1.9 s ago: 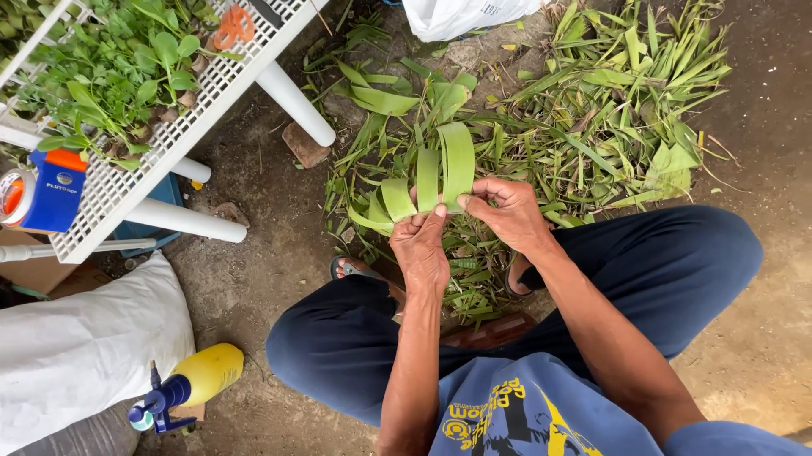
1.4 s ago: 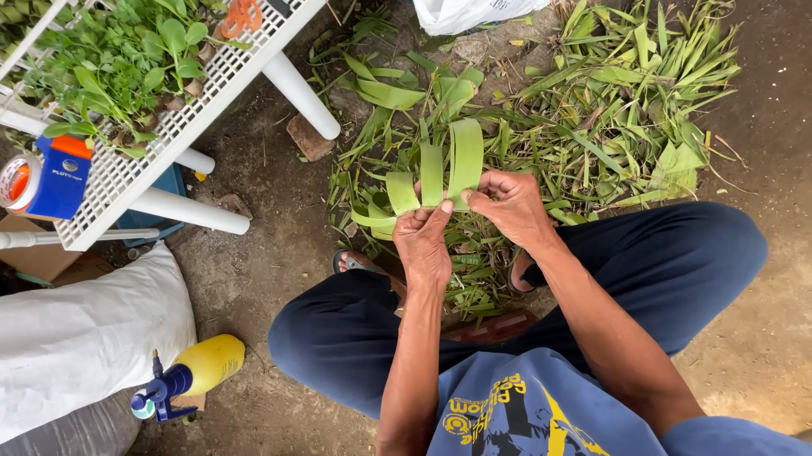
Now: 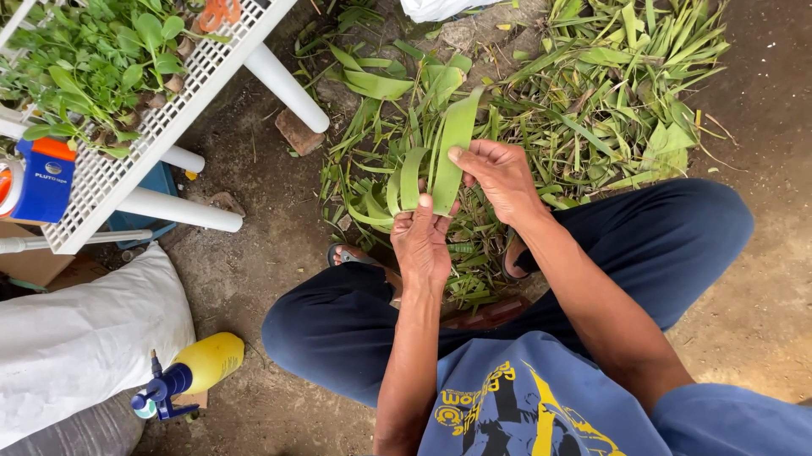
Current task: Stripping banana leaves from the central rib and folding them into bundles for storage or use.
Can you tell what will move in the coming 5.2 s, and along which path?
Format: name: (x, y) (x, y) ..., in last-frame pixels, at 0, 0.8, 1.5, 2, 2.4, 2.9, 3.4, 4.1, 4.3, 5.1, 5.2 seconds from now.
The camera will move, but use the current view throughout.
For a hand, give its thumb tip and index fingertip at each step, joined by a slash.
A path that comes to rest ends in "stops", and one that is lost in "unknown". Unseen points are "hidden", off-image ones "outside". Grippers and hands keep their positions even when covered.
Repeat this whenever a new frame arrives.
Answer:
split banana leaf: (429, 171) (431, 170) (427, 161) (422, 163) (421, 164) (435, 163) (406, 182) (418, 177) (399, 183) (405, 180) (408, 177)
bunch of banana leaf strips: hidden hidden hidden hidden hidden hidden hidden hidden (467, 150) (474, 136) (465, 145)
left hand: (421, 196)/(416, 208) (441, 203)/(421, 196) (434, 202)/(414, 190) (428, 206)/(410, 194) (425, 207)/(408, 193) (422, 213)/(410, 201) (409, 188)/(410, 187) (422, 183)/(429, 197) (415, 181)/(422, 208) (426, 185)/(434, 211) (422, 182)/(432, 214)
right hand: (453, 155)/(453, 158) (463, 182)/(458, 168) (452, 187)/(450, 180) (443, 190)/(443, 187) (436, 189)/(441, 188) (477, 115)/(477, 124) (445, 166)/(442, 177) (452, 152)/(454, 155) (468, 131)/(466, 136) (461, 153)/(454, 161) (447, 170)/(449, 174)

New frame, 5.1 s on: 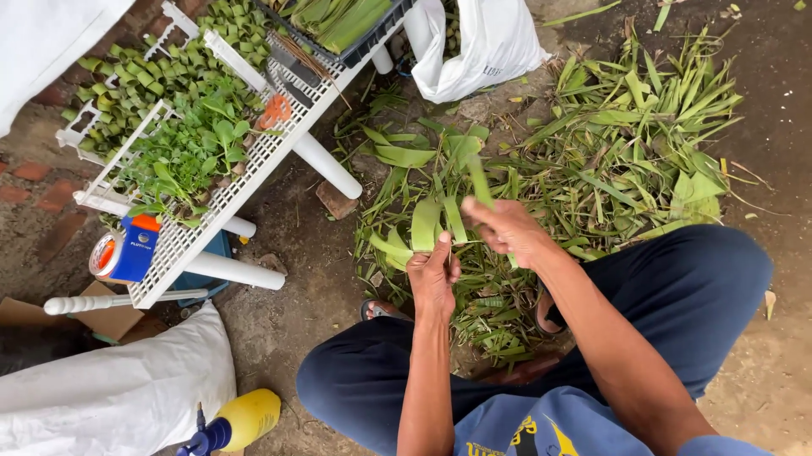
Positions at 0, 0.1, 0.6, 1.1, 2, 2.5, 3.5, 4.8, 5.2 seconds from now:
split banana leaf: (422, 231) (425, 227) (386, 249) (371, 243) (388, 195) (361, 224) (438, 205) (426, 202) (432, 208)
bunch of banana leaf strips: (482, 190) (475, 199) (566, 162) (654, 144) (568, 193) (539, 210) (492, 166) (520, 210) (500, 189)
left hand: (442, 234)/(450, 257) (437, 232)/(448, 259) (395, 246)/(407, 236) (378, 246)/(393, 233) (376, 210)/(403, 197) (293, 188)/(319, 162) (446, 220)/(465, 221) (439, 231)/(425, 224) (444, 230)/(430, 224)
right hand: (471, 205)/(467, 212) (460, 221)/(463, 224) (570, 145)/(578, 148) (619, 152)/(608, 141) (430, 261)/(436, 234) (527, 237)/(530, 242) (450, 204)/(452, 209) (495, 207)/(469, 216) (462, 226)/(459, 217)

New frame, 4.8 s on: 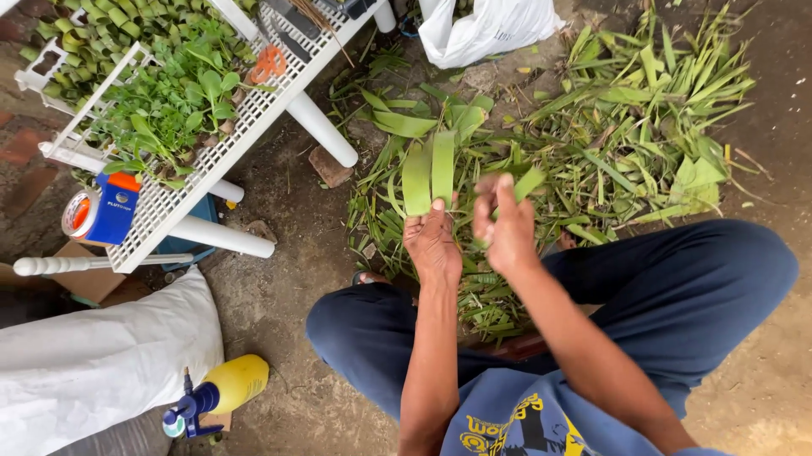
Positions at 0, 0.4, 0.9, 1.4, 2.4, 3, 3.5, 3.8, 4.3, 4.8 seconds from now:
split banana leaf: (426, 175) (433, 181) (436, 182) (441, 187) (402, 203) (412, 202) (420, 197) (417, 199) (416, 193) (416, 211)
bunch of banana leaf strips: (525, 185) (505, 163) (509, 158) (503, 163) (493, 204) (494, 199) (505, 168) (507, 164) (510, 146) (493, 159)
left hand: (439, 206)/(425, 198) (445, 204)/(430, 198) (454, 201)/(439, 196) (452, 214)/(440, 202) (418, 212)/(410, 211) (434, 200)/(425, 199) (443, 200)/(435, 197) (429, 207)/(443, 197) (434, 194)/(462, 193) (460, 191)/(454, 190)
right hand: (500, 182)/(472, 190) (464, 200)/(461, 191) (468, 200)/(465, 192) (459, 192)/(460, 194) (490, 169)/(464, 177) (493, 170)/(464, 178) (464, 178)/(464, 179) (465, 181)/(471, 183) (479, 151)/(483, 157) (467, 163)/(468, 160)

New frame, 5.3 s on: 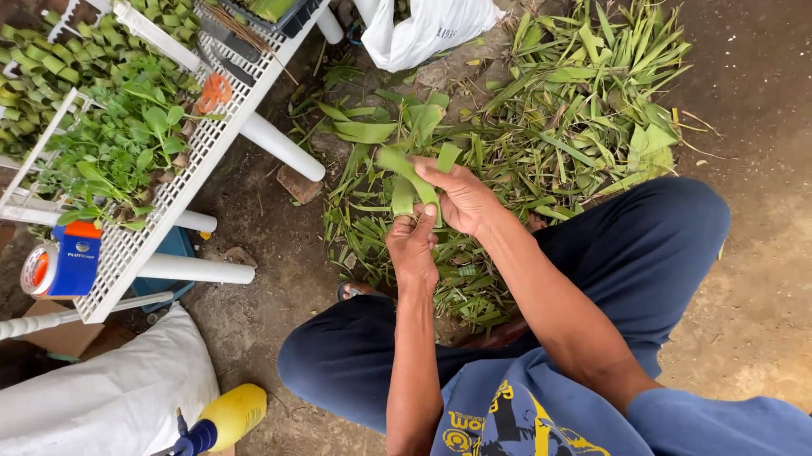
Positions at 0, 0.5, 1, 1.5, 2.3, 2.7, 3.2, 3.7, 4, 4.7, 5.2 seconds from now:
split banana leaf: (403, 199) (402, 217) (431, 193) (438, 195) (450, 199) (437, 202) (441, 195) (430, 187) (425, 186) (423, 173) (422, 204)
bunch of banana leaf strips: (431, 171) (487, 141) (463, 169) (480, 167) (490, 177) (485, 178) (487, 167) (476, 159) (468, 147) (461, 147) (483, 115)
left hand: (430, 207)/(426, 213) (399, 217)/(423, 210) (415, 232)/(448, 220) (412, 229)/(421, 226) (423, 252)/(444, 229) (420, 245)/(441, 241) (422, 249)/(418, 257) (414, 214)/(428, 204) (425, 205)/(419, 188) (422, 196)/(416, 185) (409, 213)/(414, 203)
right hand: (422, 155)/(412, 168) (469, 144)/(453, 148) (437, 198)/(449, 201) (448, 198)/(458, 200) (454, 197)/(468, 199) (443, 199)/(459, 202) (448, 197)/(461, 198) (441, 194)/(450, 192) (436, 192)/(442, 186) (436, 188)/(436, 186) (455, 121)/(453, 126)

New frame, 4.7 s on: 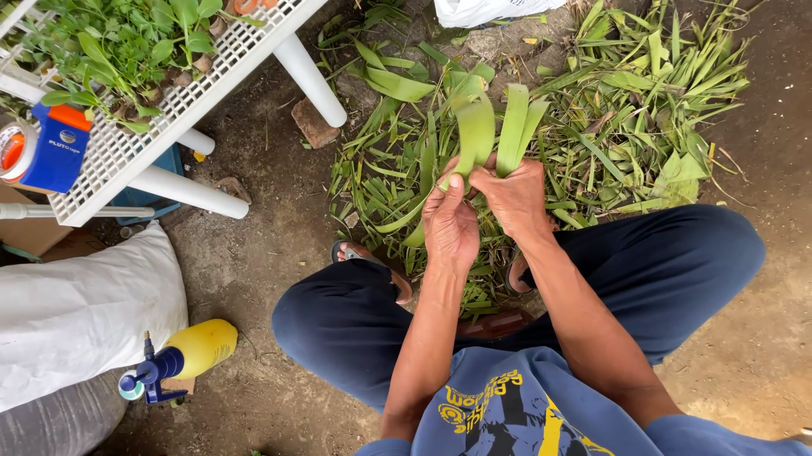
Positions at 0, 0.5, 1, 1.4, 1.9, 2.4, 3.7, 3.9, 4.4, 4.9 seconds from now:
split banana leaf: (467, 152) (452, 183) (432, 187) (431, 191) (424, 184) (429, 194) (437, 187) (439, 187) (522, 227) (443, 135)
bunch of banana leaf strips: (515, 133) (548, 103) (492, 173) (500, 169) (527, 141) (461, 177) (492, 158) (505, 158) (546, 137) (755, 116)
left hand: (461, 176)/(456, 163) (433, 189)/(439, 180) (419, 198)/(424, 194) (421, 203)/(431, 199) (421, 195)/(430, 206) (432, 193)/(437, 212) (461, 220)/(456, 215) (447, 207)/(476, 199) (474, 171)/(514, 204) (425, 164)/(425, 160)
right hand: (474, 171)/(476, 168) (515, 103)/(511, 108) (463, 180)/(473, 192) (462, 180)/(473, 186) (511, 139)/(518, 140) (444, 185)/(451, 191) (461, 191)/(469, 197) (478, 178)/(490, 185) (522, 177)/(523, 171) (690, 113)/(697, 117)

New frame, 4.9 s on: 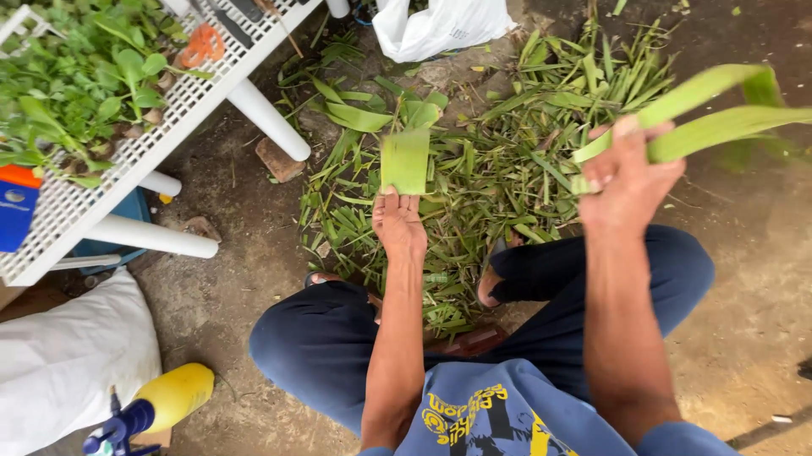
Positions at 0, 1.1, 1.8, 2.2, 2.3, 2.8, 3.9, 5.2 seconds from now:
split banana leaf: (405, 161) (393, 157) (412, 160) (411, 161) (415, 161) (387, 184) (396, 176) (406, 181)
bunch of banana leaf strips: (679, 124) (481, 162) (471, 143) (462, 142) (461, 140) (598, 41) (489, 162) (448, 166)
left hand: (391, 190)/(391, 186) (382, 200)/(370, 188) (409, 203)/(386, 187) (408, 205)/(385, 189) (411, 206)/(387, 188) (384, 222)/(375, 210) (396, 219)/(379, 207) (404, 215)/(386, 204)
right hand: (622, 126)/(629, 128) (460, 167)/(450, 190) (434, 189)/(435, 180) (431, 196)/(432, 190) (429, 196)/(433, 191) (559, 47)/(570, 59) (464, 178)/(458, 172) (419, 204)/(423, 206)

